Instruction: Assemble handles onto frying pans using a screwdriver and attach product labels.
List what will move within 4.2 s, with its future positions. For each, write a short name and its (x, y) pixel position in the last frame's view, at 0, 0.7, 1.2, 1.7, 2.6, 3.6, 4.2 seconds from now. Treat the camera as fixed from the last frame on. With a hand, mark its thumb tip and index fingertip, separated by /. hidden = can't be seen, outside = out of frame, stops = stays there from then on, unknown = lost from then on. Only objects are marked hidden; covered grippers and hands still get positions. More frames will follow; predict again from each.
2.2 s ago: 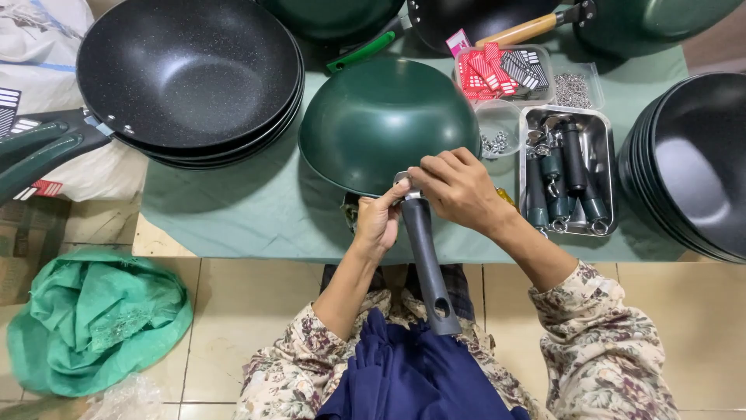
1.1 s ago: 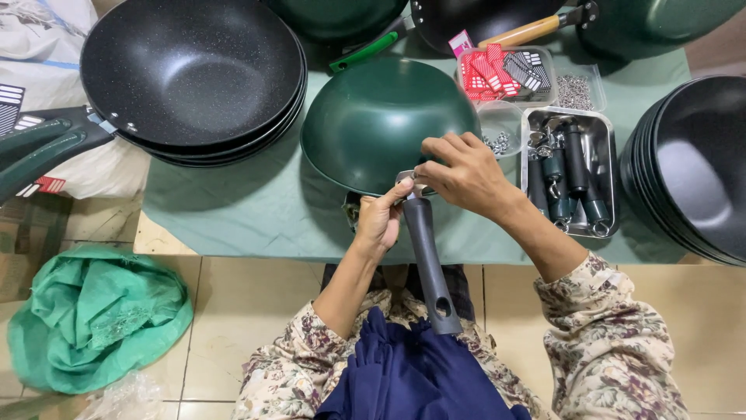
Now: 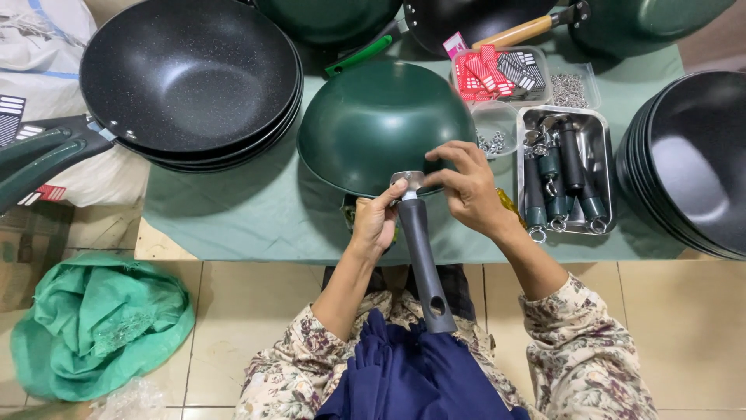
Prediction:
black pan handle with metal bracket: (423, 257) (421, 256) (417, 261) (415, 267) (396, 255) stops
left hand: (403, 189)/(395, 179) (403, 188)/(396, 177) (401, 191)/(395, 178) (395, 195)/(391, 183) (382, 197)/(378, 188) (373, 199)/(369, 201) (374, 201)/(369, 201)
right hand: (452, 174)/(424, 186) (407, 175)/(409, 172) (404, 182)/(410, 179) (407, 192)/(409, 193) (395, 191)/(404, 194) (391, 196)/(398, 197) (395, 197)/(399, 199)

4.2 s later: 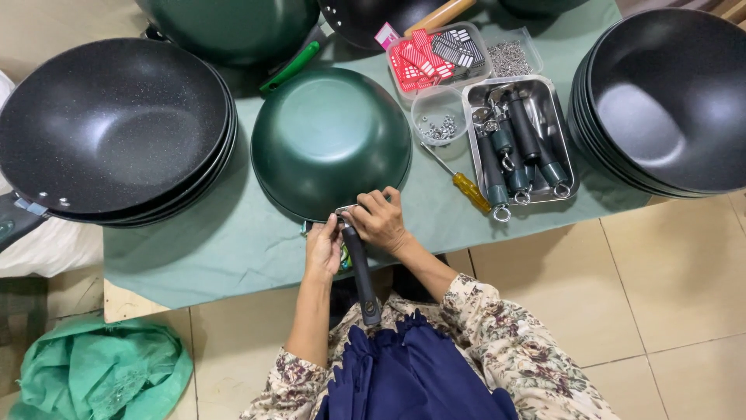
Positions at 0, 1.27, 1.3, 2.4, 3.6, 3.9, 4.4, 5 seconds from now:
small silver screw: hidden hidden hidden hidden (454, 102) (399, 161) (405, 215) (394, 220)
small silver nut: hidden hidden hidden hidden hidden hidden (406, 229) (390, 235)
left hand: (335, 214)/(331, 215) (334, 215)/(331, 220) (334, 215)/(331, 220) (431, 116)/(437, 118) (443, 114)/(435, 109) (411, 186)/(405, 174) (328, 238)/(335, 232) (334, 241)/(335, 229)
right hand: (345, 212)/(351, 212) (348, 216)/(348, 212) (349, 218)/(348, 213) (446, 121)/(446, 122) (460, 102)/(454, 104) (406, 161)/(398, 162) (409, 213)/(399, 213) (396, 217)/(389, 220)

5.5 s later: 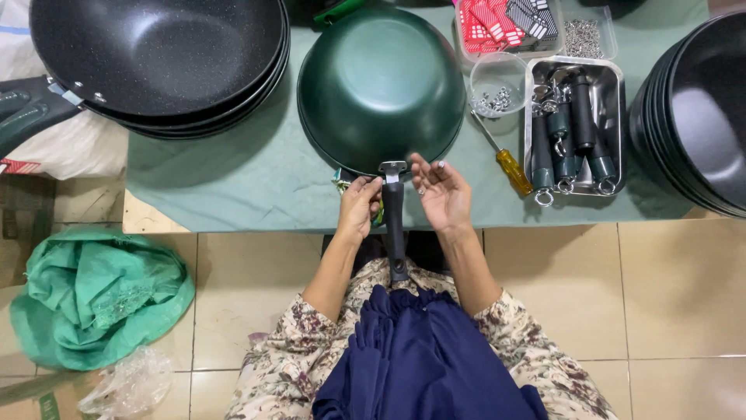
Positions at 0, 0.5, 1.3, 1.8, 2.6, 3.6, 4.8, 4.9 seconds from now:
green frying pan: (381, 91) (380, 86) (379, 75) stops
left hand: (380, 180)/(375, 176) (390, 158)/(370, 153) (384, 135)/(381, 128) (383, 138)/(380, 130) (381, 139)/(382, 149) (383, 138)/(379, 156) (388, 142)/(388, 143) (387, 142)/(386, 143)
right hand: (444, 165)/(435, 165) (453, 162)/(447, 160) (401, 141)/(409, 130) (398, 135)/(395, 116) (410, 146)/(409, 119) (408, 192)/(405, 190) (401, 135)/(408, 130) (399, 136)/(408, 129)

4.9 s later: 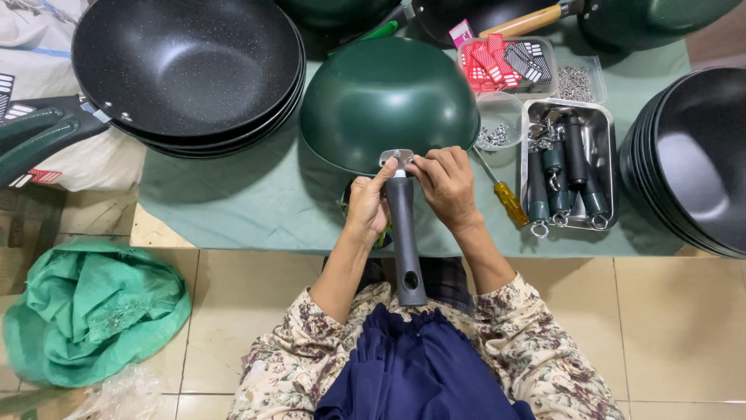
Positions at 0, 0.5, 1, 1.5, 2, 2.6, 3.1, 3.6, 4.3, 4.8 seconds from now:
green frying pan: (389, 107) (389, 109) (390, 108) (389, 108) (390, 108) (390, 108) (390, 109) (391, 109) (390, 112) (383, 125)
black pan handle with metal bracket: (403, 232) (405, 233) (407, 233) (406, 233) (402, 233) (401, 234) (402, 233) (402, 234) (402, 238) (389, 253)
left hand: (395, 168)/(394, 168) (395, 168)/(395, 167) (397, 167)/(397, 167) (395, 169)/(394, 168) (393, 168)/(393, 171) (394, 167)/(395, 172) (394, 167)/(394, 176) (395, 170)/(394, 173) (395, 171)/(394, 179) (387, 187)/(386, 190)
right hand: (408, 162)/(416, 157) (407, 162)/(413, 158) (417, 162)/(414, 161) (409, 166)/(423, 166) (446, 167)/(419, 150) (436, 163)/(421, 153) (439, 166)/(418, 166) (442, 167)/(425, 178) (410, 166)/(416, 168) (399, 193)/(404, 193)

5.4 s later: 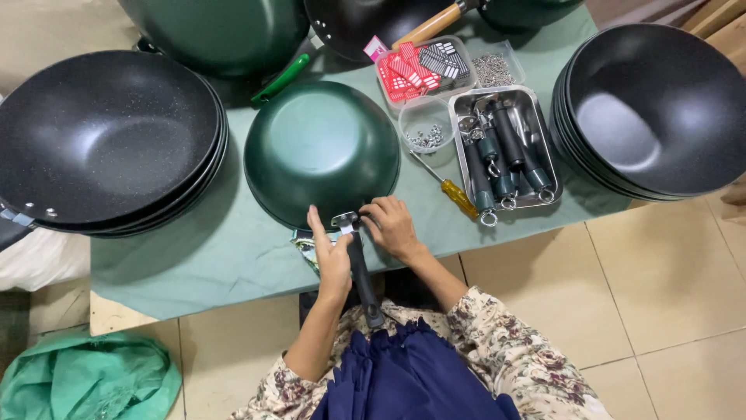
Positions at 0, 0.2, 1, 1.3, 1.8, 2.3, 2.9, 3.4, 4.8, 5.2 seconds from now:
black pan handle with metal bracket: (360, 274) (360, 274) (360, 274) (360, 274) (360, 274) (360, 274) (360, 274) (360, 274) (363, 257) (355, 265)
small silver screw: hidden hidden hidden hidden hidden (401, 172) (351, 233) (363, 235) hidden hidden
left hand: (350, 236)/(310, 205) (362, 184)/(370, 164) (419, 120)/(416, 119) (419, 122)/(414, 117) (428, 125)/(422, 120) (397, 172)/(395, 168) (348, 234)/(347, 232) (316, 239)/(323, 234) (324, 211)/(319, 210) (320, 209)/(318, 209)
right hand: (362, 216)/(363, 211) (404, 169)/(401, 167) (433, 117)/(434, 126) (431, 119)/(432, 128) (438, 113)/(441, 111) (410, 173)/(402, 166) (352, 236)/(351, 225) (364, 238)/(363, 228) (375, 239)/(369, 231) (335, 214)/(339, 208)

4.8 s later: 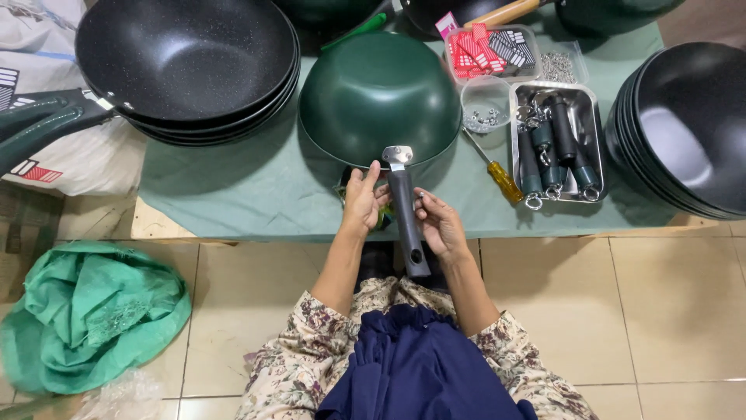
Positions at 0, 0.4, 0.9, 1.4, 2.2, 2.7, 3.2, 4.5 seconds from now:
small silver nut: hidden hidden hidden hidden hidden hidden (433, 142) (376, 141)
left hand: (377, 164)/(367, 167) (375, 159)/(370, 161) (374, 154)/(369, 158) stops
right hand: (423, 198)/(416, 191) (390, 166)/(393, 162) (382, 163)/(385, 154) (381, 168)/(382, 156) (392, 175)/(391, 158) (411, 168)/(412, 162) (436, 146)/(436, 134) (371, 142)/(385, 139)

